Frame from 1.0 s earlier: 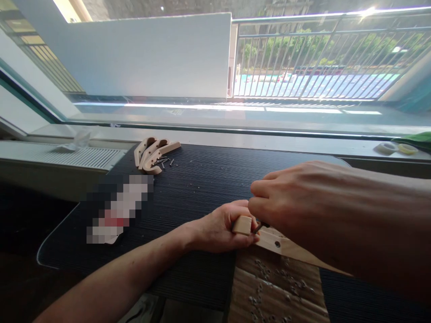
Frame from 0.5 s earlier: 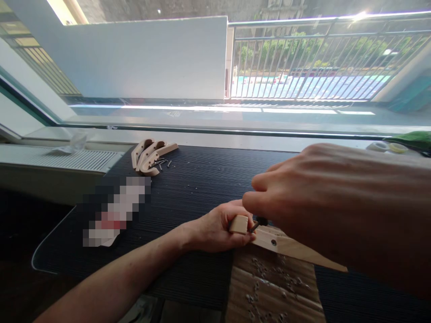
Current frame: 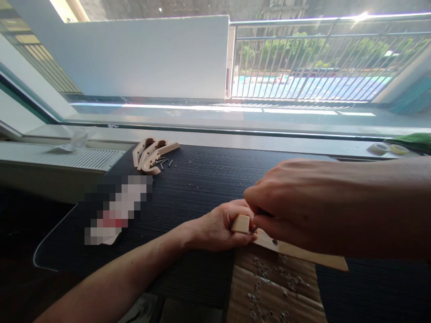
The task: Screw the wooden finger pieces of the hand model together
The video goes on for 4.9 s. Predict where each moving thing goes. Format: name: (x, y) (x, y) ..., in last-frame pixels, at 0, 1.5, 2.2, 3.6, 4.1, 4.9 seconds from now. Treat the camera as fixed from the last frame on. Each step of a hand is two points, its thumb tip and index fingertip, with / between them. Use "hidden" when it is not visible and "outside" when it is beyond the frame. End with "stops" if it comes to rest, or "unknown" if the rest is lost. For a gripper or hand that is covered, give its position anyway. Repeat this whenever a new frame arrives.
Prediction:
small black screwdriver: (258, 223) (275, 233) (267, 238) hidden (265, 239) hidden
left hand: (254, 241)/(253, 236) (260, 247)/(256, 242) (257, 247)/(254, 247) (255, 247)/(252, 247) (261, 254)/(254, 245) (260, 254)/(252, 248)
right hand: (269, 222)/(301, 235) (291, 232)/(300, 245) (287, 239)/(290, 246) (283, 237)/(285, 248) (276, 242)/(288, 243) unknown

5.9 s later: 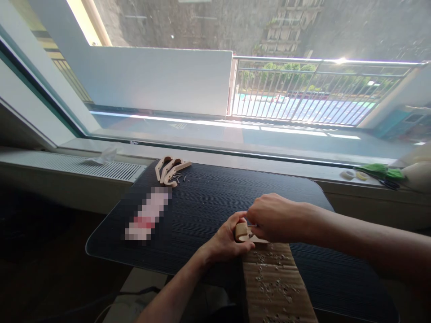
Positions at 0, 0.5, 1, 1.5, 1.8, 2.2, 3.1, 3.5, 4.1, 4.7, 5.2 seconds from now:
small black screwdriver: (250, 224) (259, 223) (269, 222) (272, 222) (275, 222) (275, 222) (281, 222) (281, 224) (281, 222) (278, 221) (282, 226)
jointed wooden finger assembly: (255, 238) (262, 242) (268, 243) (272, 241) (274, 240) (274, 241) (276, 240) stops
left hand: (253, 249)/(252, 223) (260, 248)/(257, 235) (264, 240)/(256, 245) (266, 235)/(260, 241) (271, 234)/(261, 242) (268, 236)/(257, 244) (268, 236)/(264, 243) (269, 236)/(260, 244) stops
right hand: (257, 229)/(261, 231) (258, 226)/(260, 228) (266, 230)/(263, 227) (275, 230)/(261, 225) (280, 224)/(264, 218) (279, 227)/(263, 217) (280, 231)/(269, 223) (287, 231)/(269, 220) (283, 229)/(272, 215) (277, 226)/(271, 217) (285, 228)/(271, 224)

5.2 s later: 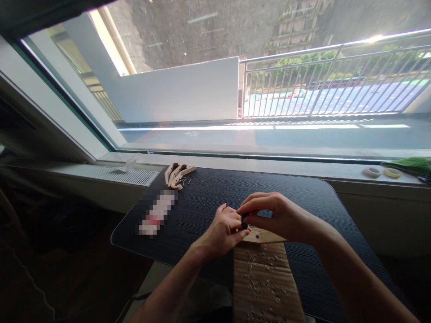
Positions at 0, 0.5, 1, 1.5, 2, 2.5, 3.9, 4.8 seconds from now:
small black screwdriver: (244, 220) (245, 224) (244, 219) (244, 219) (247, 222) hidden hidden (231, 224)
jointed wooden finger assembly: (257, 236) (256, 238) (256, 238) (257, 237) (258, 238) (248, 240) (243, 236) (243, 236)
left hand: (248, 233)/(241, 240) (248, 235)/(243, 241) (247, 235)/(242, 241) (247, 235)/(245, 240) (248, 235)/(245, 239) (241, 237)/(243, 233) (238, 243)/(235, 227) (238, 243)/(235, 227)
right hand: (246, 221)/(237, 218) (253, 224)/(237, 228) (247, 224)/(240, 223) (242, 220)/(245, 226) (247, 222)/(247, 231) (241, 226)/(246, 230) (238, 225)/(236, 229) (234, 224)/(238, 226)

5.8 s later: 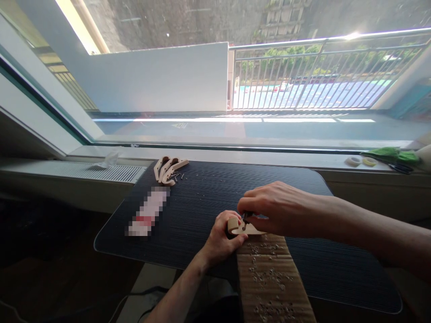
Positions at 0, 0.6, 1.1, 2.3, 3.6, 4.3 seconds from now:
small black screwdriver: (246, 217) (250, 216) (251, 216) (254, 215) (249, 214) (261, 224)
right hand: (254, 218)/(254, 221) (251, 217)/(257, 218) (253, 214)/(259, 220) (256, 218)/(242, 209) (243, 216)/(244, 213) (258, 225)/(256, 222)

